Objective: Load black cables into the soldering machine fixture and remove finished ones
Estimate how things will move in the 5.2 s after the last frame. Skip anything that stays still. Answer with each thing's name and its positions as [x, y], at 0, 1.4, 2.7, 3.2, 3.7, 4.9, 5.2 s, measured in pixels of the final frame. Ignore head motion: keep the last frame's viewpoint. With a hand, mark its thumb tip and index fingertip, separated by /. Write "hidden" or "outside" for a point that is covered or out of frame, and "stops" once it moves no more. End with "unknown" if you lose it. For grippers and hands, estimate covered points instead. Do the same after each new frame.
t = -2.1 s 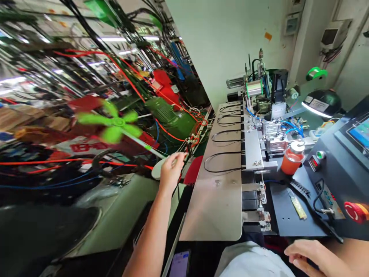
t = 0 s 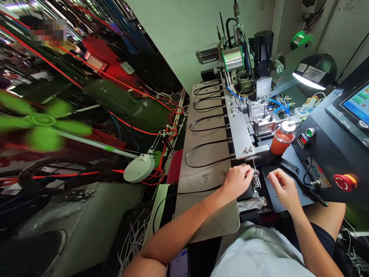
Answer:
black cable: [171, 195] [176, 184] hidden hidden [187, 141] stops
left hand: [252, 171]/[252, 178] [245, 175]/[244, 177] unknown
right hand: [269, 175]/[270, 183] [264, 175]/[257, 173] unknown

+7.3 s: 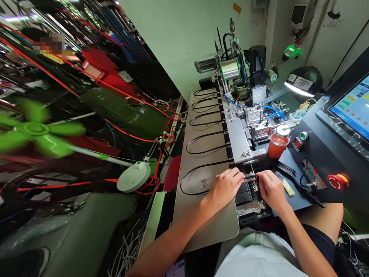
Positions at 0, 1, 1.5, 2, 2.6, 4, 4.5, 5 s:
black cable: [181, 187] [181, 187] [185, 164] stops
left hand: [243, 180]/[243, 181] [244, 181]/[242, 184] [161, 182]/[162, 183] [159, 200]/[163, 199] [247, 176]/[248, 180] [248, 175]/[250, 184] [249, 175]/[250, 183] [249, 178]/[254, 176]
right hand: [262, 179]/[255, 177] [272, 178]/[266, 174] unknown

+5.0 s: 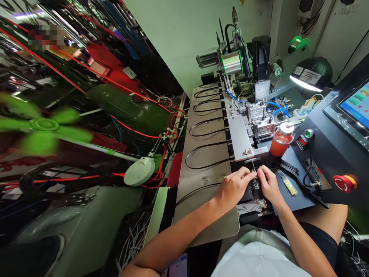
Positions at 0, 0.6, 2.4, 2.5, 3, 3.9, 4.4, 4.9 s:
black cable: [181, 200] [182, 195] [186, 143] stops
black cable: hidden hidden hidden [171, 193] [179, 181] [182, 187] stops
left hand: [249, 177]/[255, 175] [245, 178]/[247, 176] [200, 168]/[208, 172] [245, 174]/[248, 180] [259, 187]/[260, 189] [248, 173]/[250, 184] [249, 173]/[250, 182] [251, 174]/[250, 179]
right hand: [259, 170]/[262, 179] [264, 176]/[257, 175] [281, 181]/[275, 185] [279, 182]/[273, 187] [264, 190]/[269, 199] [275, 176]/[276, 184] [270, 174]/[270, 181] [258, 171]/[261, 180]

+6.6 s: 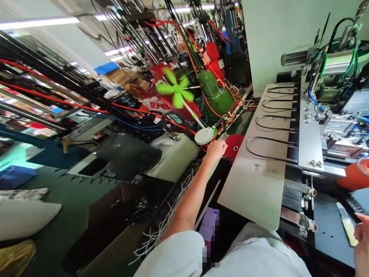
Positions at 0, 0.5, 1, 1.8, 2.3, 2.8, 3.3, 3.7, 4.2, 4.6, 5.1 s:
black cable: hidden hidden hidden [260, 170] [262, 169] [252, 164] [247, 165] [248, 164] [252, 163] [252, 163] [247, 163]
left hand: [227, 146]/[226, 149] [223, 166]/[222, 165] [268, 141]/[270, 143] [324, 201]/[317, 207] [329, 201]/[321, 205] [313, 185]/[309, 193] [306, 183]/[303, 190] [308, 183]/[306, 190] [308, 186]/[311, 188] [308, 190]/[312, 190] [303, 185]/[305, 185]

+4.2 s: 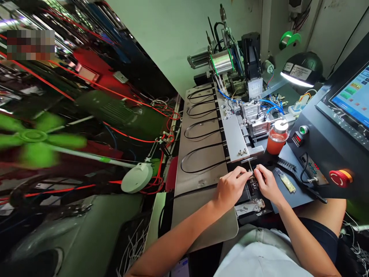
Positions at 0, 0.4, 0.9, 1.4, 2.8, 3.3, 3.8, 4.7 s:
black cable: [175, 198] [175, 197] [170, 200] [171, 200] [169, 180] [169, 180] hidden hidden
left hand: [247, 176]/[252, 175] [248, 179]/[253, 176] [244, 177]/[247, 176] [243, 178]/[240, 179] unknown
right hand: [255, 170]/[257, 178] [256, 170]/[258, 179] [260, 171]/[258, 177] [263, 179]/[258, 179] [270, 182]/[265, 184] [272, 181]/[267, 185] [266, 185]/[264, 186] [275, 177]/[274, 183]

